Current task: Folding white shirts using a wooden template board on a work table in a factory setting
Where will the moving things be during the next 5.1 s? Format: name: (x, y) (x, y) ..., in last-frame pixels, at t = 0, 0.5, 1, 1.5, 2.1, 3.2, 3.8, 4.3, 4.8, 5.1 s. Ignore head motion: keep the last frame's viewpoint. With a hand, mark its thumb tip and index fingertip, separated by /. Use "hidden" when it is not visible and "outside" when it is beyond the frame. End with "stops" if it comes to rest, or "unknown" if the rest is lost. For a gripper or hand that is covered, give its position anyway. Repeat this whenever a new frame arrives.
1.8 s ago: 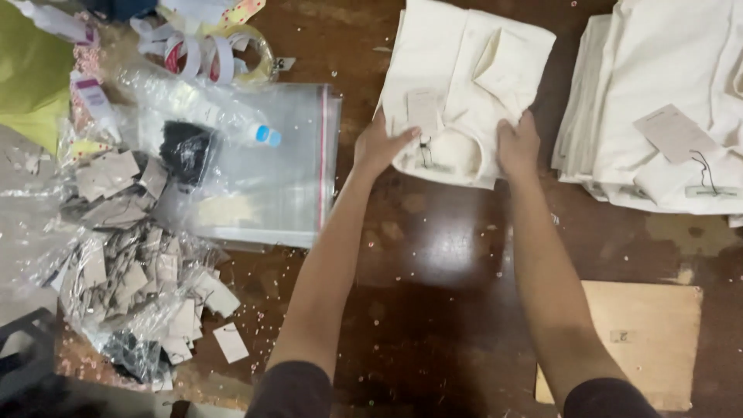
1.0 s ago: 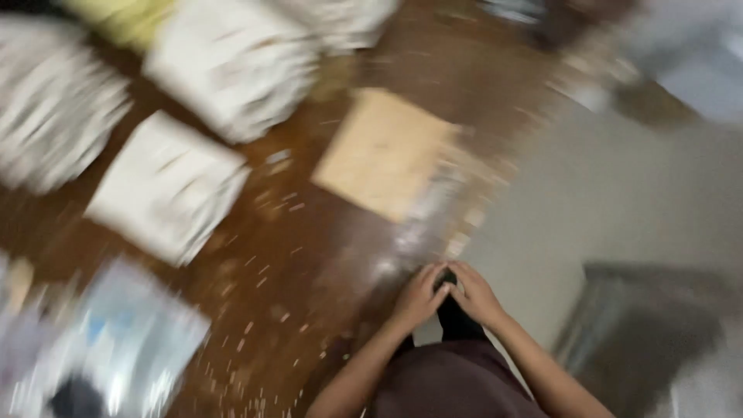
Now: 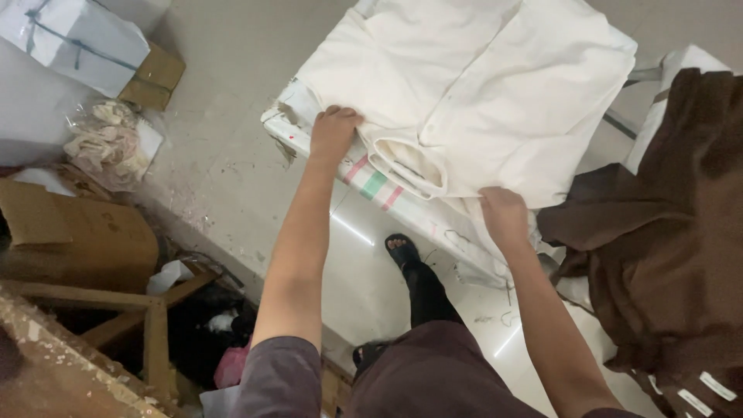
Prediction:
white long-sleeved shirt: (470, 93) (418, 190) (290, 413) outside outside outside outside stops
left hand: (350, 130)/(360, 122) (292, 206)/(295, 201) outside outside outside outside outside outside outside outside
right hand: (484, 196)/(483, 192) (412, 332)/(409, 323) (432, 393)/(418, 377) outside outside outside outside outside outside outside

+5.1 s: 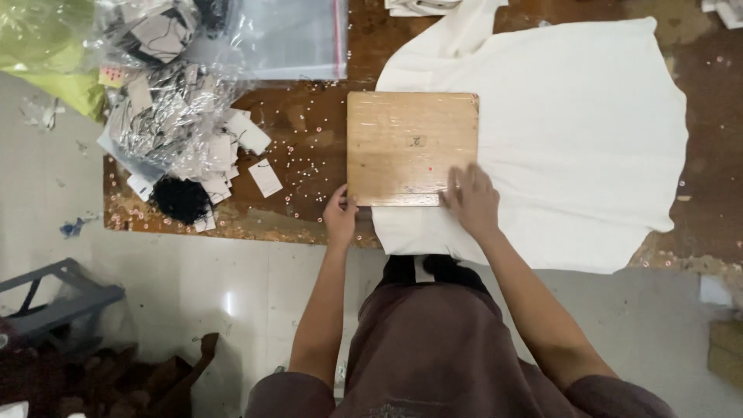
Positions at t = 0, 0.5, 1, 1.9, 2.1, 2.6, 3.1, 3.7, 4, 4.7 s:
white long-sleeved shirt: (540, 145) (540, 145) (556, 169) (545, 132) (538, 125) (573, 113) (565, 107) (538, 113) (536, 130) (518, 135)
wooden template board: (412, 149) (398, 133) stops
left hand: (354, 197)/(347, 186) (423, 255)/(399, 246) (428, 215)/(401, 191) (363, 208)/(352, 205) (364, 207)/(355, 205) (470, 180)/(441, 174) (448, 170)/(447, 153) (445, 35)/(427, 27) (431, 100)/(421, 91) (419, 138)/(415, 133)
right hand: (453, 193)/(459, 169) (603, 281)/(588, 281) (628, 248)/(641, 260) (618, 179)/(619, 181) (628, 158)/(632, 152) (582, 197)/(614, 157) (631, 145)/(614, 122) (615, 30)/(618, 7) (634, 155)/(633, 145) outside

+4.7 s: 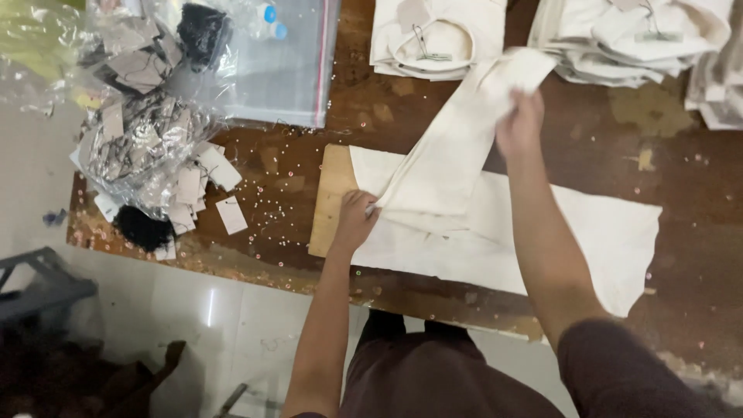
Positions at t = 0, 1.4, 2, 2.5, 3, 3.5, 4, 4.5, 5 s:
white long-sleeved shirt: (476, 226) (506, 242) (497, 264) (477, 262) (411, 253) (382, 228) (378, 249) (388, 242) (390, 238)
wooden template board: (332, 197) (332, 197) (332, 197) (332, 197) (332, 197) (334, 203) (456, 278) (454, 261) (560, 249)
left hand: (378, 213)/(375, 207) (495, 260)/(483, 238) (620, 338)/(629, 315) (549, 329)/(539, 325) (411, 301)/(408, 293) (320, 279)/(319, 281) (380, 333)/(381, 328) (394, 320)/(381, 317) (394, 314)/(389, 314)
right hand: (507, 103)/(519, 88) (534, 247)/(537, 218) (637, 241)/(639, 228) (602, 289)/(584, 277) (402, 235)/(409, 239) (375, 193)/(384, 171) (415, 228)/(407, 226) (453, 284)/(454, 288) (631, 282)/(636, 279)

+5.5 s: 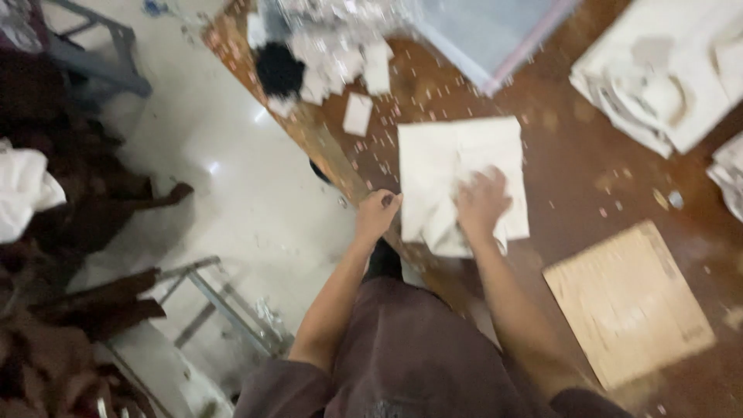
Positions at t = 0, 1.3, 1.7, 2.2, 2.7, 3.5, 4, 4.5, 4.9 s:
paper hang tag: (358, 114) (512, 279) (509, 301) (493, 292) (491, 290) (493, 297) (455, 283) (459, 270) (464, 269)
left hand: (399, 194)/(392, 194) (454, 244)/(462, 234) (449, 242)/(459, 235) (458, 249)/(471, 242) (462, 238)/(474, 234) (465, 235)/(465, 234) (459, 222)/(458, 205) (473, 249)/(482, 233) (473, 254)/(488, 239)
right hand: (457, 184)/(469, 167) (581, 302)/(576, 300) (469, 266)/(470, 260) (459, 245)/(469, 245) (462, 247)/(469, 247) (460, 254)/(475, 241) (464, 283)/(464, 268) (475, 263)/(475, 259) (473, 253)/(473, 250)

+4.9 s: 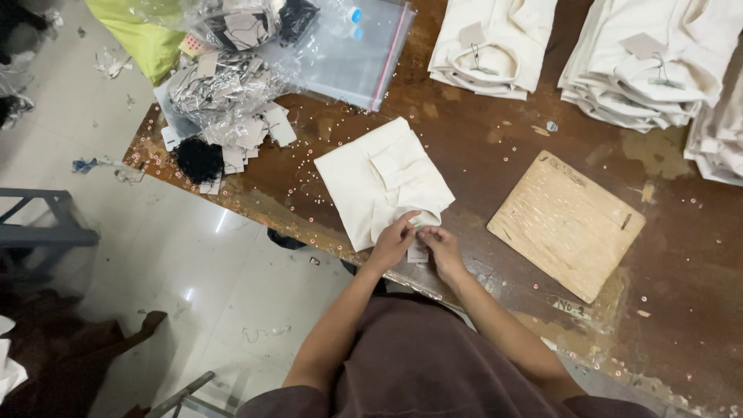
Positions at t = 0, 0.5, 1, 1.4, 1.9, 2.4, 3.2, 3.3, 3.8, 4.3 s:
white long-sleeved shirt: (384, 182) (384, 182) (384, 182) (384, 182) (384, 182) (384, 179) (482, 32) outside (499, 23) (505, 22)
paper hang tag: (418, 251) (417, 252) (418, 249) (416, 251) (408, 238) (388, 194) (473, 23) outside (486, 2) hidden
left hand: (413, 230)/(419, 213) (413, 225)/(418, 210) (413, 225)/(423, 211) (418, 222)/(419, 207) (391, 231)/(391, 229) (368, 223)/(347, 221) (459, 20)/(432, 14) outside outside (491, 42)/(495, 16)
right hand: (419, 234)/(418, 232) (418, 231)/(416, 229) (417, 227)/(415, 227) (419, 227)/(415, 226) (413, 248)/(420, 246) (416, 162)/(430, 143) (527, 4)/outside outside (533, 17)/(545, 17) (516, 28)/(531, 11)

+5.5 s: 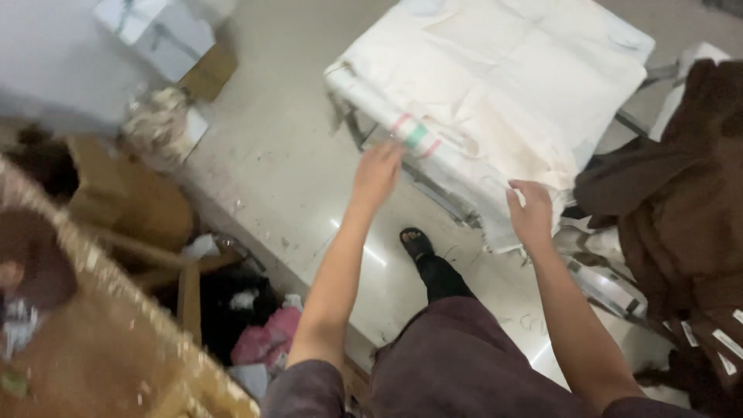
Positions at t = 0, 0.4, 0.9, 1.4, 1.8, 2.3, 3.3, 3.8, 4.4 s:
white long-sleeved shirt: (505, 87) (500, 68) (476, 95) (343, 359) outside outside outside outside outside
left hand: (397, 166)/(401, 155) (402, 93)/(395, 94) (350, 102)/(355, 95) outside outside outside outside outside outside
right hand: (508, 194)/(509, 186) (505, 165)/(503, 162) (472, 161)/(466, 156) (439, 364)/(437, 343) (297, 347)/(309, 344) outside outside outside outside

